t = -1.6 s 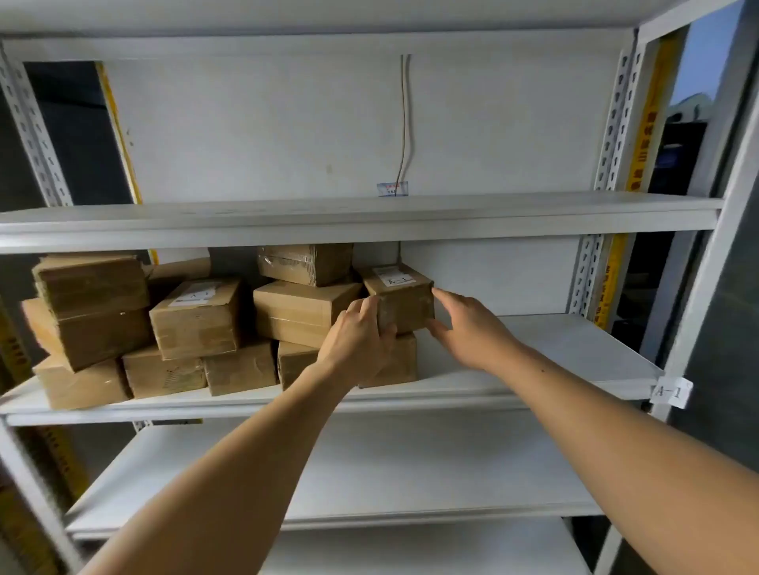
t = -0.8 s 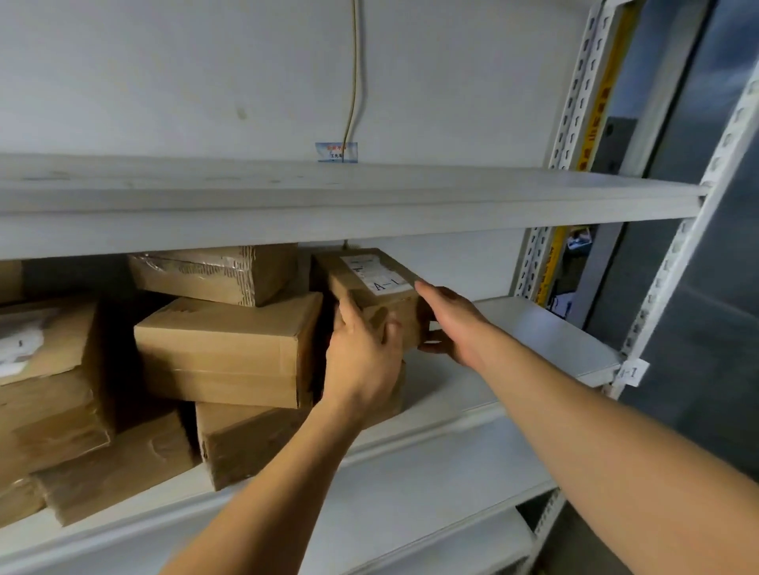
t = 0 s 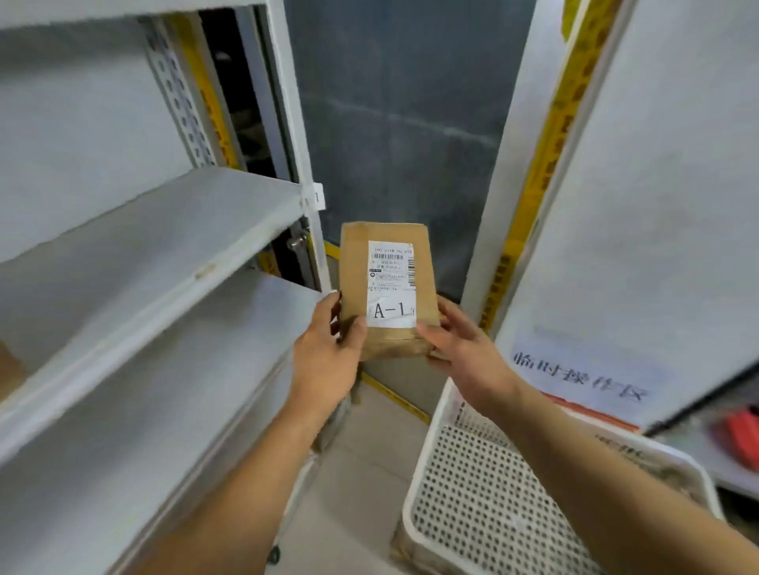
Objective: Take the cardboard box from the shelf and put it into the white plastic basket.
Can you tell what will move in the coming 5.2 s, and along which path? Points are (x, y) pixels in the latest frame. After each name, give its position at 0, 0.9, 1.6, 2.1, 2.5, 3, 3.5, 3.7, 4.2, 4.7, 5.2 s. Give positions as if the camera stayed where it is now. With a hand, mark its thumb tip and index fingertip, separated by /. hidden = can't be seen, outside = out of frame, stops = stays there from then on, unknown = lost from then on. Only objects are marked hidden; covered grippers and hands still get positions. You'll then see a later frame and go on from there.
cardboard box labeled A-1: (388, 288) (501, 443) (616, 514) (622, 519) (624, 512) stops
left hand: (361, 316)/(344, 290) (480, 455)/(471, 428) (602, 538)/(579, 503) (607, 540)/(585, 500) (586, 509)/(577, 502) (491, 413)/(485, 411) (304, 344)/(294, 329) (151, 383)/(130, 367) outside unknown
right hand: (415, 324)/(425, 296) (517, 480)/(520, 470) (632, 549)/(640, 560) (634, 554)/(628, 565) (614, 538)/(620, 551) (530, 427)/(531, 413) (358, 340)/(354, 326) (226, 354)/(218, 330) outside outside outside

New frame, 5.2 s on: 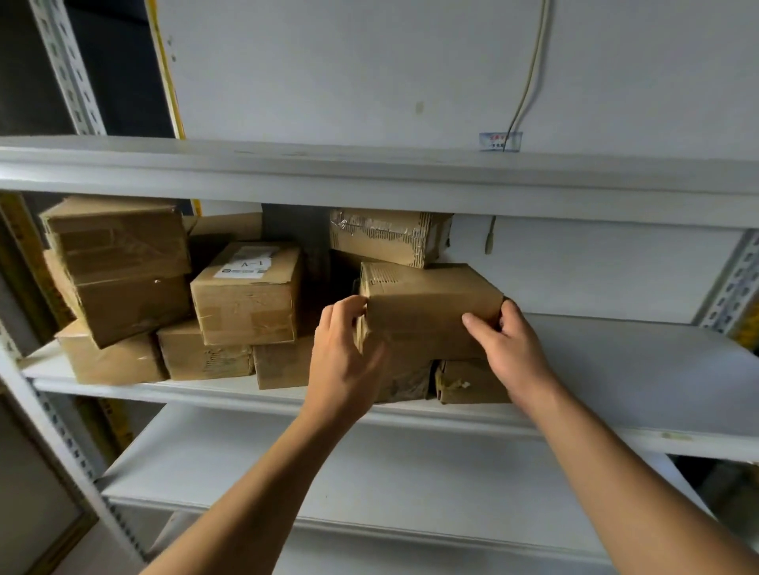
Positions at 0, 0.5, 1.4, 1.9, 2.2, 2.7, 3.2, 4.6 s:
cardboard box labeled A-2: (429, 312) (432, 326) (424, 336) (457, 344) (526, 444) outside hidden outside
left hand: (383, 332)/(366, 297) (400, 342)/(371, 296) (369, 333)/(342, 298) (389, 333)/(375, 304) (470, 364)/(461, 324) (653, 514)/(636, 505) outside outside
right hand: (462, 312)/(474, 309) (451, 379)/(489, 291) (474, 337)/(466, 325) (525, 369)/(505, 355) (586, 396)/(571, 396) outside unknown

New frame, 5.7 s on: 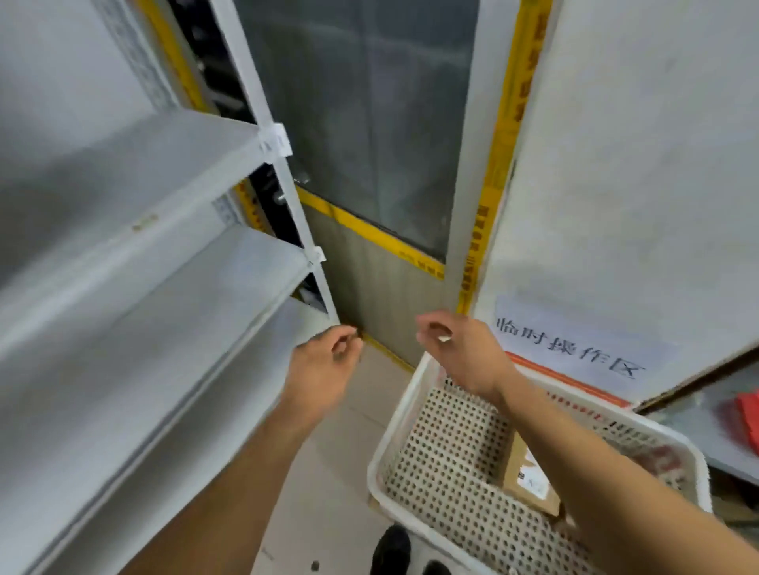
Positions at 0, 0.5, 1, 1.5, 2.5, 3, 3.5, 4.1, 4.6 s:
plain cardboard box with taped end: hidden hidden hidden hidden outside (340, 253) (483, 393) (477, 431) (482, 433)
left hand: (357, 339)/(357, 336) outside unknown
right hand: (422, 335)/(417, 328) outside outside outside outside (358, 311)/(394, 261) (496, 430)/(511, 400) (495, 456)/(505, 445) (502, 458)/(507, 455)

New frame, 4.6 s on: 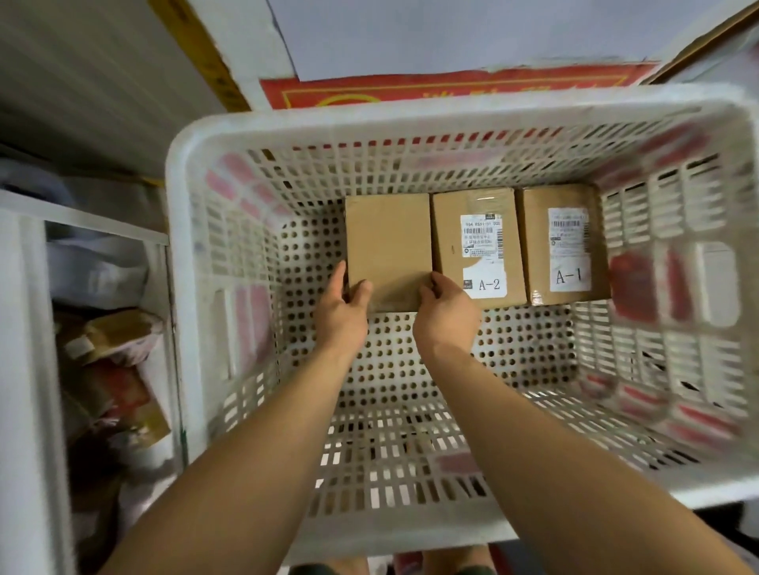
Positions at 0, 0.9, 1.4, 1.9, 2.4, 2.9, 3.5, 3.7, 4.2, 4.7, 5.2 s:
left hand: (368, 283)/(341, 264) (147, 439)/(181, 404) unknown
right hand: (433, 287)/(438, 273) (321, 414)/(326, 337) unknown

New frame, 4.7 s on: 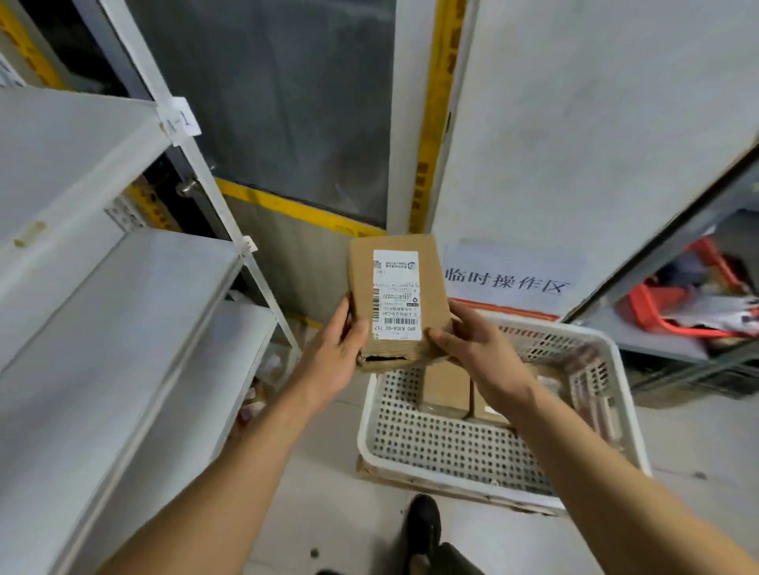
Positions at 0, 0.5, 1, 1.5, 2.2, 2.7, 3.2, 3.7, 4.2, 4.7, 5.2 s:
torn cardboard box with shipping label: (398, 301) (489, 359) (554, 383) (558, 381) (563, 367) stops
left hand: (370, 312)/(364, 285) (474, 355)/(464, 336) (539, 388)/(525, 367) (546, 395)/(528, 371) (492, 348)/(487, 345) (362, 297)/(353, 289) outside unknown
right hand: (433, 336)/(431, 304) (512, 389)/(516, 365) (573, 406)/(584, 394) (581, 404)/(595, 406) (537, 370)/(538, 358) (413, 299)/(404, 286) outside unknown

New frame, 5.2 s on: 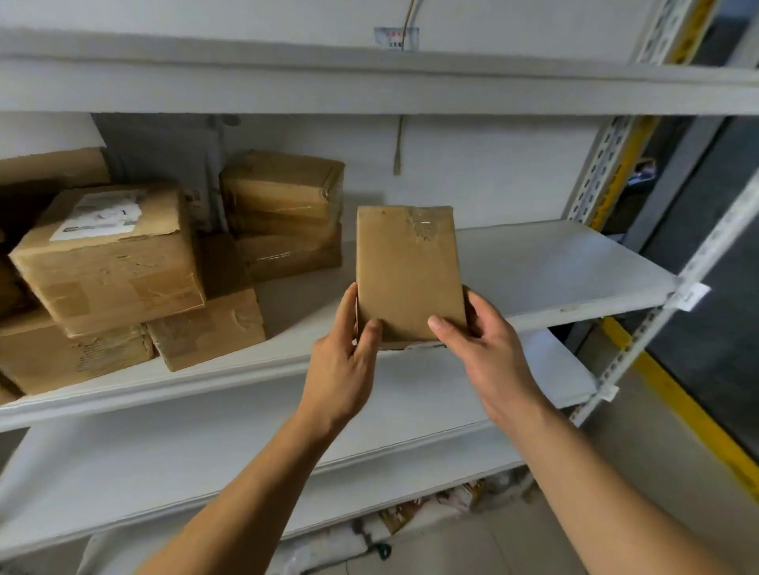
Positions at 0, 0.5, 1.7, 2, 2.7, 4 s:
plain cardboard box with tape patch: (409, 275) (707, 415) outside outside outside hidden
left hand: (373, 319)/(358, 279) (636, 440)/(632, 392) outside outside outside (398, 387)/(386, 361)
right hand: (434, 319)/(443, 288) (727, 494)/outside outside outside outside (468, 386)/(462, 360)

